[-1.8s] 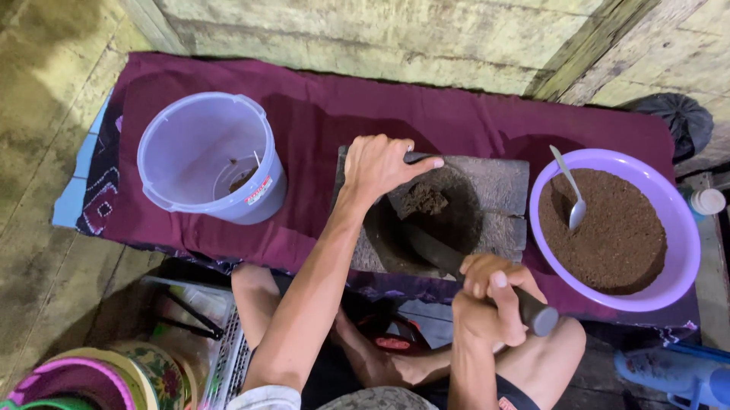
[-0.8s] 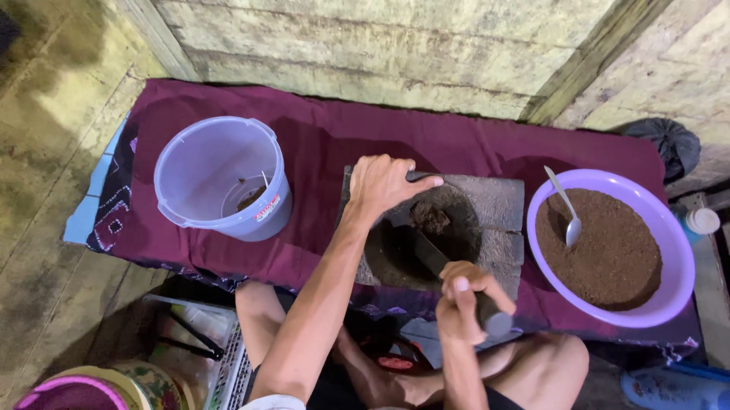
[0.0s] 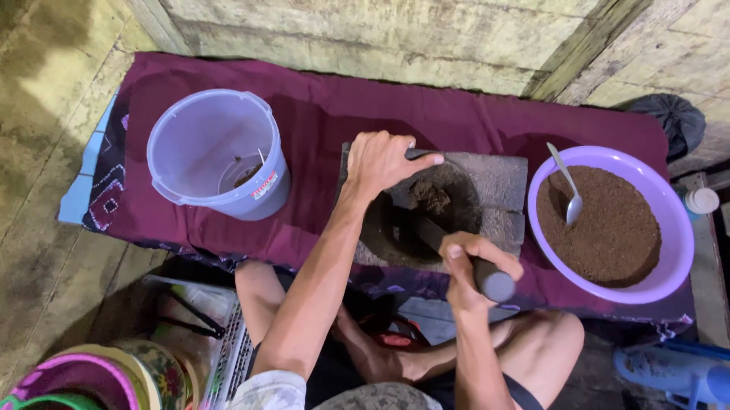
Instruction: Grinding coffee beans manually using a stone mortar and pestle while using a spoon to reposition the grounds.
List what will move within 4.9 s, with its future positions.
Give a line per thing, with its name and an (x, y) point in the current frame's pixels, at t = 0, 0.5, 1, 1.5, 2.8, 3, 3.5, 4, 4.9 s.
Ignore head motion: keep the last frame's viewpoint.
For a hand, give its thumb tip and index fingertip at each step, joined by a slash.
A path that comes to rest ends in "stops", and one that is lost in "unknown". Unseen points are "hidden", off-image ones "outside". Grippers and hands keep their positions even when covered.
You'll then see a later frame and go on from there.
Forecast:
long dark pestle: (456, 251) (484, 252) (486, 238) (481, 209) (463, 184) (463, 200) (457, 213) (450, 217) (449, 191)
left hand: (442, 158)/(410, 152) (440, 161)/(409, 159) (441, 161)/(407, 157) (429, 142)/(407, 159) (424, 137)/(403, 161) (422, 137)/(403, 157) (425, 138)/(408, 154) (421, 139)/(406, 154) (422, 133)/(403, 155)
right hand: (441, 242)/(455, 263) (487, 239)/(491, 270) (502, 225)/(499, 249) (490, 185)/(495, 209) (461, 150)/(471, 172) (461, 174)/(468, 196) (437, 197)/(449, 217) (426, 209)/(434, 220) (424, 175)/(436, 195)

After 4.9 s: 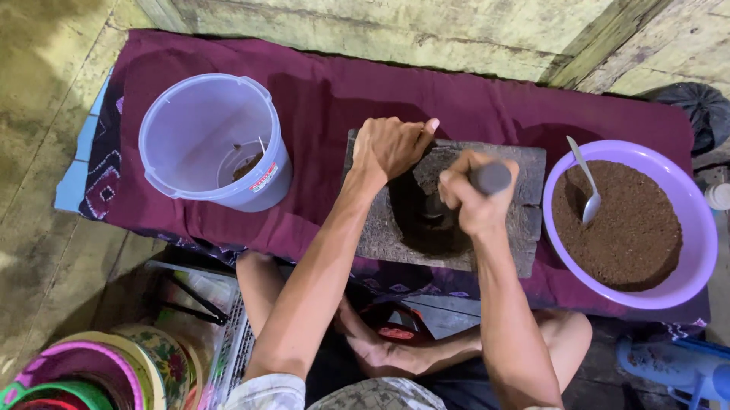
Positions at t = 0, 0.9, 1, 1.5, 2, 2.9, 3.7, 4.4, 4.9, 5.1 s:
long dark pestle: (462, 194) (535, 205) (539, 207) (516, 216) (501, 226) (504, 256) (514, 270) (519, 279) (509, 258) (513, 254)
right hand: (435, 175)/(447, 197) (536, 184)/(554, 203) (535, 183)/(556, 200) (521, 197)/(527, 217) (486, 207)/(492, 230) (512, 248)/(514, 269) (533, 268)/(538, 287) (542, 287)/(547, 300) (508, 243)/(509, 267) (502, 232)/(510, 254)

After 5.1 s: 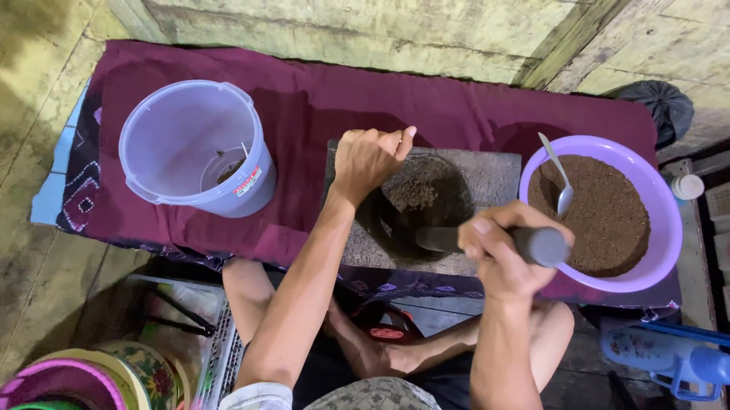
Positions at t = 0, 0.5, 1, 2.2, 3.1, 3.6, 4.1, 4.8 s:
long dark pestle: (488, 243) (491, 239) (495, 213) (502, 202) (500, 198) stops
left hand: (410, 134)/(392, 155) (413, 133)/(393, 154) (415, 118)/(393, 140) (413, 188)/(417, 192) (414, 179)/(420, 185) (404, 183)/(409, 192) (429, 167)/(429, 172) (422, 168)/(429, 172)
right hand: (477, 223)/(486, 243) (493, 219)/(497, 244) (520, 189)/(512, 207) (518, 173)/(512, 192) (516, 166)/(512, 187) (518, 165)/(513, 186) (516, 167)/(513, 186) (514, 161)/(511, 182)

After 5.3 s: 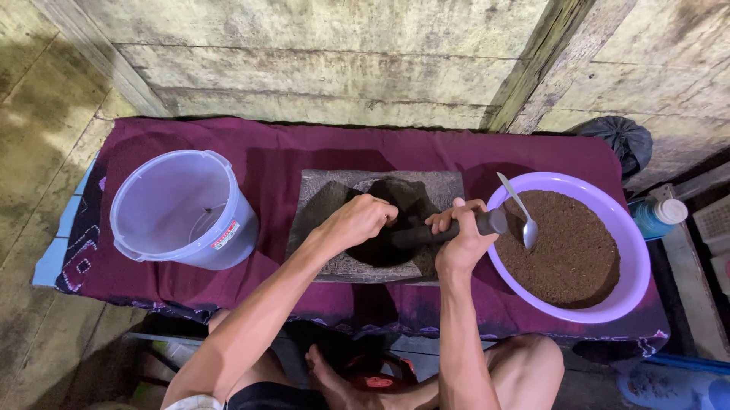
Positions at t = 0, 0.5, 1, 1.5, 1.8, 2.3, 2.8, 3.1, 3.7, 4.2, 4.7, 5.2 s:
long dark pestle: (447, 231) (447, 230) (445, 231) (447, 230) (447, 231) (447, 231) (442, 228) (443, 229) (449, 221) (433, 175) (439, 179) (442, 178)
small white plastic spoon: hidden (400, 199) hidden hidden hidden (357, 241) (375, 230) (374, 227) (364, 226) (372, 221) (388, 224) (402, 209)
left hand: (385, 219)/(384, 227) (388, 204)/(391, 213) (361, 217)/(368, 225) (363, 241)/(368, 247) (363, 223)/(365, 231) (365, 236)/(364, 235) (379, 230)/(378, 231) (377, 228)/(379, 227) (367, 231)/(366, 231) (378, 230)/(373, 228) (395, 223)/(390, 223) (410, 209)/(400, 208)
right hand: (454, 201)/(453, 219) (454, 201)/(453, 219) (454, 201)/(455, 218) (456, 198)/(456, 219) (455, 200)/(454, 218) (456, 201)/(456, 218) (458, 197)/(456, 216) (459, 196)/(456, 217) (467, 184)/(466, 210) (440, 139)/(447, 160) stops

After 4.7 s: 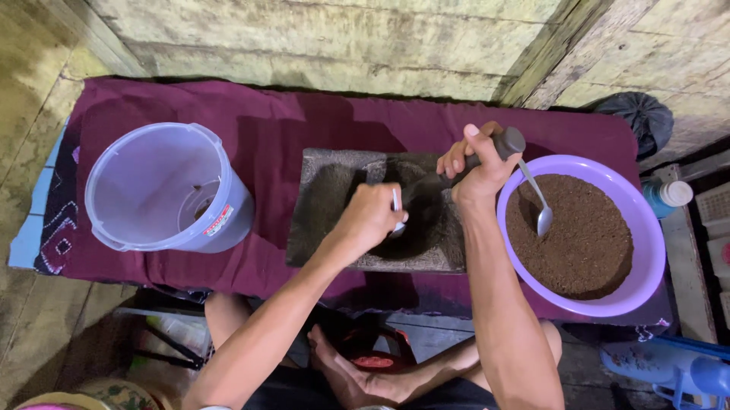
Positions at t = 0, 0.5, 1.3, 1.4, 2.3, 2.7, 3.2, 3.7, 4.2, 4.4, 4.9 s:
small white plastic spoon: (397, 212) (414, 199) (404, 211) (400, 207) (382, 204) (381, 198) (380, 191) (382, 204) (373, 196) (379, 207) (375, 210)
left hand: (405, 212)/(399, 211) (424, 199)/(413, 197) (411, 221)/(406, 220) (404, 222)/(400, 221) (388, 198)/(385, 194) (381, 190)/(384, 179) (383, 199)/(379, 202) (382, 203)/(381, 209) (369, 205)/(367, 210) (380, 220)/(377, 226) (374, 212)/(376, 219)

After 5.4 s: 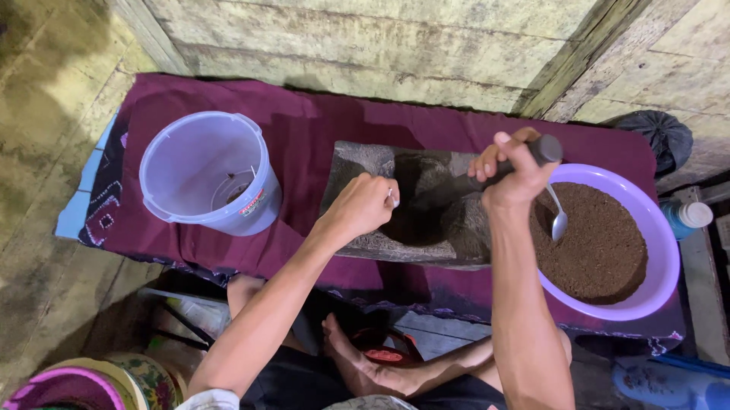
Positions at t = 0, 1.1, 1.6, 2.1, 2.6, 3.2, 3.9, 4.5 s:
long dark pestle: (481, 177) (481, 214) (457, 236) (459, 237) (462, 237) (469, 245) (461, 263) (445, 257)
small white plastic spoon: (391, 198) (412, 188) (414, 191) (407, 201) (398, 114) (394, 153) stops
left hand: (394, 205)/(389, 211) (404, 189)/(412, 194) (409, 198)/(413, 200) (406, 208)/(401, 204) (402, 124)/(413, 119) (417, 163)/(389, 143) (420, 170)/(388, 165) (420, 171)/(383, 162)
right hand: (502, 135)/(507, 157) (482, 189)/(492, 207) (447, 226)/(453, 242) (450, 221)/(456, 240) (453, 229)/(453, 243) (462, 228)/(468, 249) (452, 259)/(456, 276) (450, 256)/(451, 266)

